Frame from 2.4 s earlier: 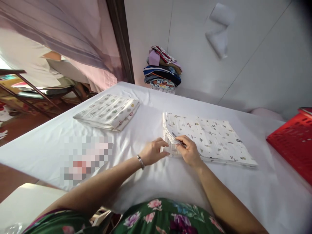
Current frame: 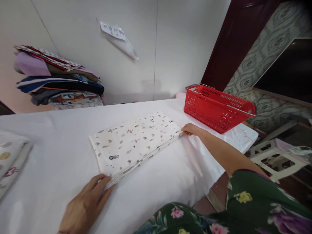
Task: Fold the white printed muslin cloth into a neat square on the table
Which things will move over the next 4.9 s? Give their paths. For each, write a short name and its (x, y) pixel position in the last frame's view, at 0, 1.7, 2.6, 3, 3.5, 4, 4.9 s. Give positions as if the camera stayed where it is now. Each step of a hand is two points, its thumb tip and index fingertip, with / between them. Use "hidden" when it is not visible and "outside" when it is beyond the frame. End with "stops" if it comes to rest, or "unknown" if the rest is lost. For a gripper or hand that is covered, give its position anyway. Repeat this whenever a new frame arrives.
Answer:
white printed muslin cloth: (141, 141) (156, 142) (154, 143) (155, 143) (147, 147) (148, 149) (146, 136)
left hand: (110, 188)/(111, 179) (124, 198)/(121, 190) (103, 137)/(98, 143) (95, 140)/(96, 143) (121, 138)/(115, 132) (111, 134)/(105, 132) (118, 137)/(112, 129)
right hand: (180, 131)/(182, 131) (188, 135)/(192, 137) (161, 129)/(161, 124) (161, 129)/(160, 124) (156, 123)/(156, 118) (163, 118)/(161, 114) (168, 116)/(171, 114)

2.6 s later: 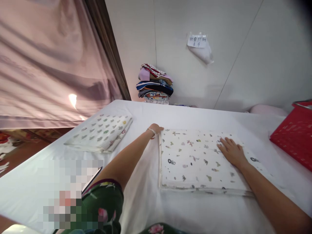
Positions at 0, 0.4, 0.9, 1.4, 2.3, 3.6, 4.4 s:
white printed muslin cloth: (206, 158) (207, 159) (197, 158) (196, 159) (198, 145) (205, 161) (204, 159)
left hand: (164, 129)/(159, 132) (159, 130)/(158, 132) (176, 137)/(173, 129) (169, 130)/(166, 126) (174, 135)/(171, 126) (154, 165)/(157, 158) (157, 150)/(155, 152)
right hand: (219, 146)/(220, 140) (219, 145)/(219, 139) (216, 137)/(216, 130) (227, 133)/(225, 128) (236, 134)/(241, 132) unknown

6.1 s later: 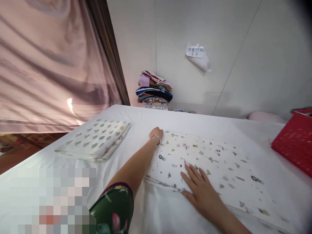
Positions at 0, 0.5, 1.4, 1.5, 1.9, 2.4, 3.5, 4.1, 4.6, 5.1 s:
white printed muslin cloth: (205, 165) (206, 166) (206, 176) (207, 175) (205, 175) (206, 174) (203, 168) (201, 164) (203, 165) (203, 167)
left hand: (162, 130)/(160, 131) (172, 134)/(170, 130) (145, 182)/(150, 178) (148, 182)/(154, 177) (150, 180)/(152, 179) (152, 184)/(156, 179) (155, 175)/(151, 178) (155, 163)/(151, 155) (157, 166)/(150, 167) (153, 168)/(148, 165)
right hand: (185, 192)/(180, 173) (185, 191)/(181, 173) (209, 201)/(201, 193) (206, 199)/(199, 192) (196, 195)/(190, 191) (196, 198)/(191, 191) (283, 231)/(268, 219) (261, 189)/(266, 179) (262, 195)/(263, 190) (263, 198)/(268, 190)

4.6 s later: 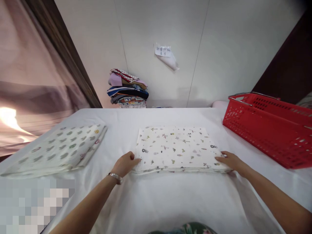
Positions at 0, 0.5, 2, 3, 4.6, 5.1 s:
left hand: (139, 159)/(133, 161) (136, 162)/(131, 161) (140, 129)/(139, 130) (139, 128)/(138, 133) (140, 137)/(139, 141) (140, 142)/(138, 146)
right hand: (216, 156)/(218, 154) (218, 158)/(221, 153) (168, 138)/(167, 133) unknown

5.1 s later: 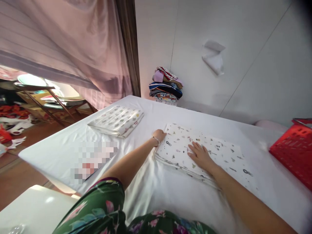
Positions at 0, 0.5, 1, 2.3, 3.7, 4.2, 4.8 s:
left hand: (167, 133)/(164, 136) (175, 143)/(173, 135) (171, 144)/(170, 135) (174, 146)/(173, 137) (170, 164)/(172, 159) (171, 160)/(171, 161) (170, 158)/(168, 160)
right hand: (190, 151)/(190, 144) (190, 160)/(188, 151) (248, 150)/(246, 152) (246, 167)/(247, 172) (196, 175)/(193, 173) (196, 171)/(192, 168) (199, 171)/(195, 170)

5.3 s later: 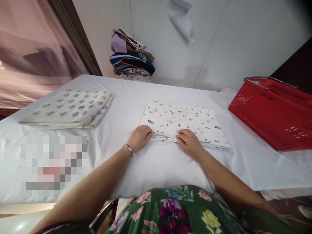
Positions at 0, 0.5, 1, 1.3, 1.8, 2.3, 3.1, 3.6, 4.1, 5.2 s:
right hand: (180, 138)/(176, 138) (180, 138)/(176, 138) (180, 140)/(176, 138) (179, 141)/(175, 138) (181, 141)/(177, 139) (208, 143)/(203, 141) (209, 141)/(205, 139) (231, 143)/(225, 140) (223, 146)/(218, 144) (219, 149)/(214, 143)

